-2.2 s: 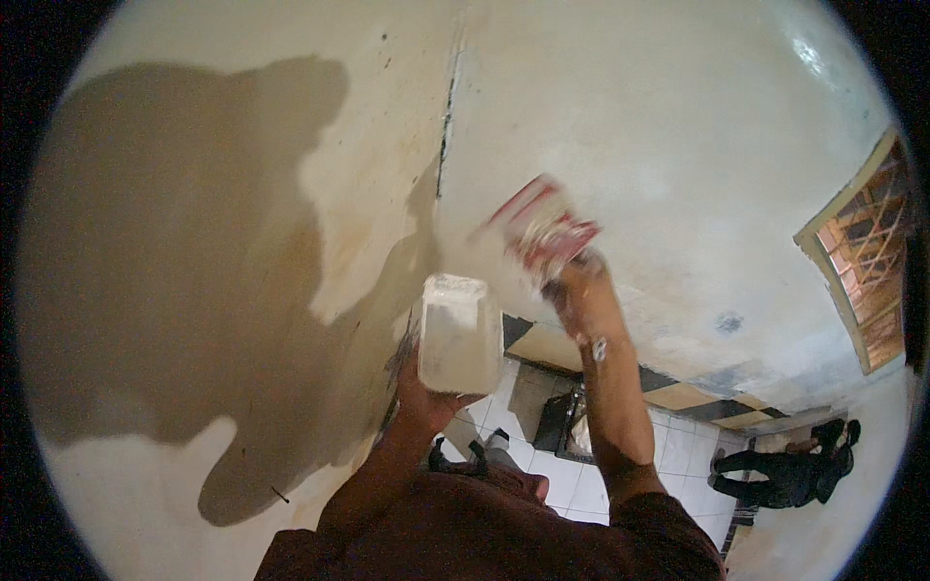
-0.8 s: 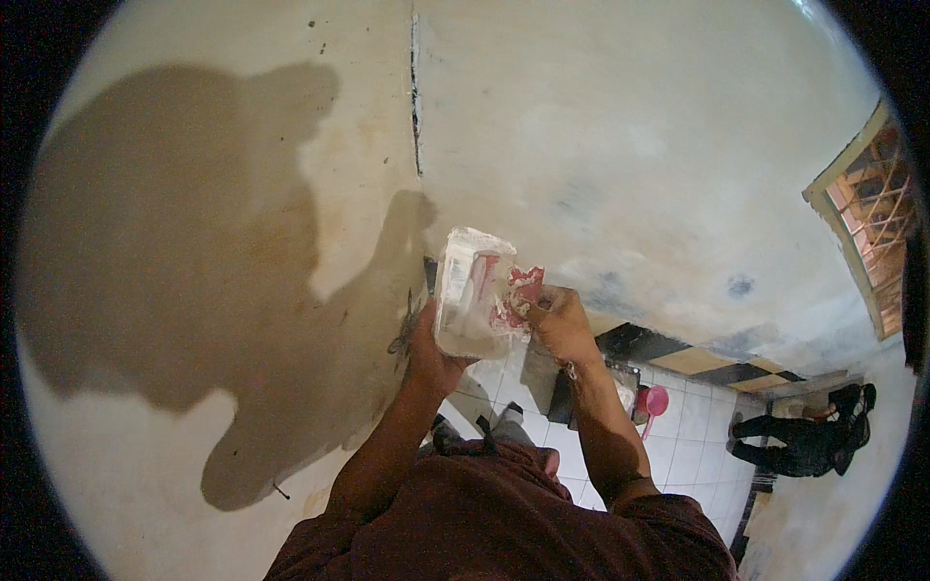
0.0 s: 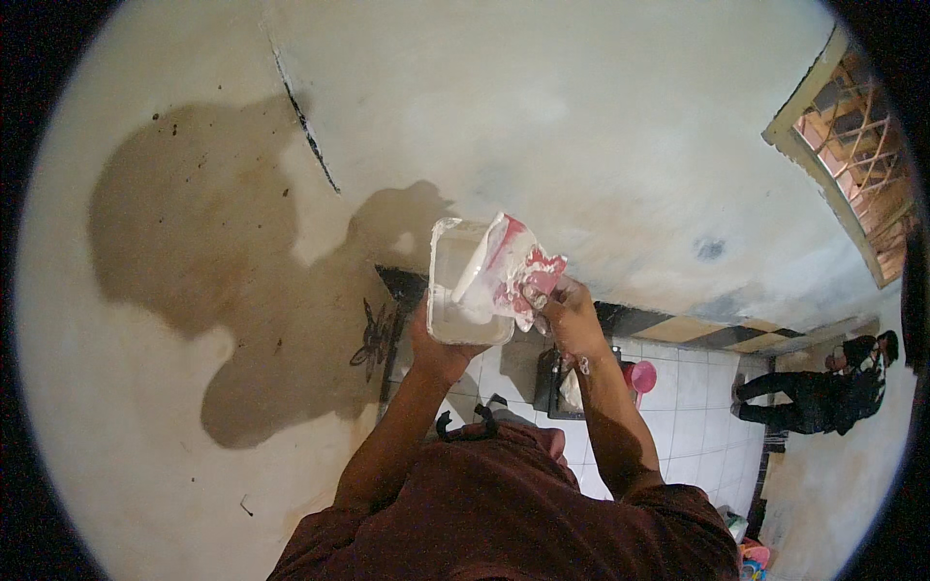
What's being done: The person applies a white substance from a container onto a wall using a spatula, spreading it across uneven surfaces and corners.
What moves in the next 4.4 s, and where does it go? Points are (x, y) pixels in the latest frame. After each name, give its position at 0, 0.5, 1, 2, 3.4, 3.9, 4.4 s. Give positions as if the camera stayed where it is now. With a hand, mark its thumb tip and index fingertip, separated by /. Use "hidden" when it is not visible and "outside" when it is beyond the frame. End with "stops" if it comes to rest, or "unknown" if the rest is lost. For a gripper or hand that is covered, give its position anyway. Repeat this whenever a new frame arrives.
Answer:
white rectangular plastic tub: (468, 283) (458, 268) (396, 298) (388, 306) (382, 306) (387, 307) (390, 304)
red putty spatula: (509, 272) (508, 254) (505, 239) (523, 187) (522, 78) (529, 226) (567, 114)
left hand: (426, 288)/(469, 274) (429, 287)/(459, 267) (362, 316)/(394, 292) (355, 326)/(386, 305) (347, 322)/(379, 300) (353, 325)/(385, 303) (355, 323)/(387, 301)
right hand: (529, 289)/(521, 286) (523, 277)/(515, 263) (509, 253)/(507, 242) (531, 177)/(521, 181) (532, 68)/(521, 70) (527, 233)/(521, 229) (576, 110)/(564, 111)

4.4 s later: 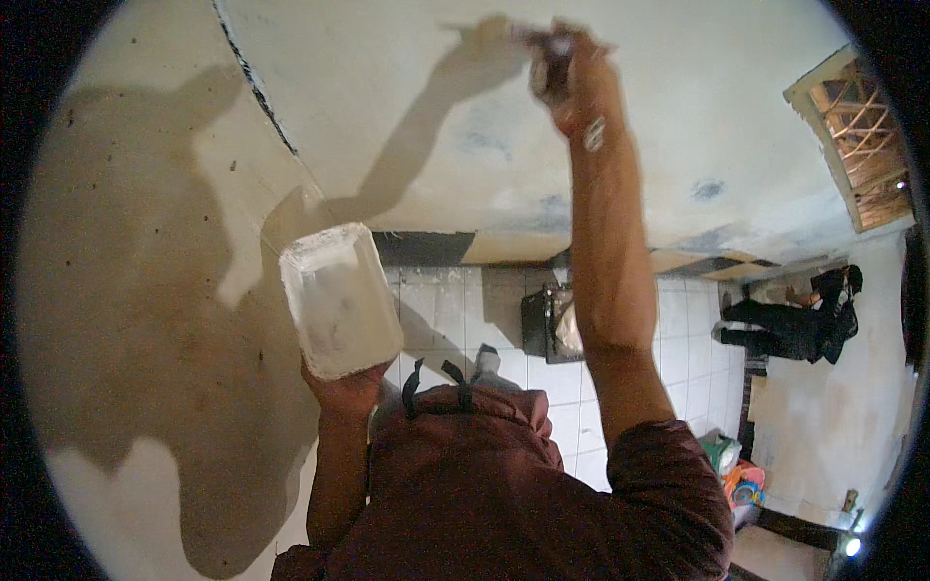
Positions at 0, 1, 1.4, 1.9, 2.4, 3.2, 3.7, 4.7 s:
white rectangular plastic tub: (341, 301) (340, 304) (321, 312) (338, 309) (337, 308) (343, 305) (333, 314) (337, 304)
red putty spatula: (552, 41) (479, 166) (480, 14) (515, 160) (525, 125) (518, 132) (466, 57) (469, 33)
left hand: (305, 333)/(338, 297) (302, 335)/(332, 298) (289, 350)/(316, 310) (301, 339)/(333, 302) (304, 338)/(337, 304) (306, 333)/(337, 297) (302, 351)/(328, 310) (296, 342)/(333, 306)
right hand: (566, 37)/(548, 38) (473, 161)/(466, 157) outside (534, 161)/(526, 153) (532, 110)/(521, 115) (522, 173)/(534, 148) (499, 100)/(483, 87) (451, 76)/(430, 49)

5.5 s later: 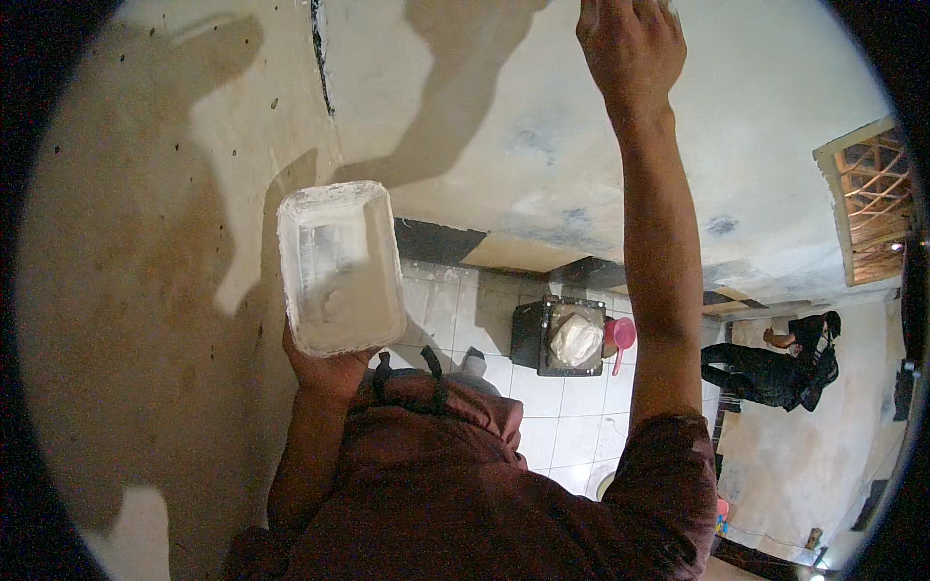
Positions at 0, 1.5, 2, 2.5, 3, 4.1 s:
white rectangular plastic tub: (341, 269) (332, 271) (347, 265) (357, 271) (353, 293) (360, 272)
red putty spatula: hidden (552, 131) (533, 179) (731, 65) (541, 155) (617, 44)
left hand: (295, 301)/(339, 270) (286, 302)/(330, 270) (297, 293)/(343, 257) (307, 305)/(353, 269) (307, 322)/(338, 289) (303, 304)/(340, 264)
right hand: (595, 1)/outside (562, 140)/(572, 131) (541, 173)/(541, 171) (732, 69)/(742, 66) (524, 181)/(521, 161) (614, 36)/(617, 40)

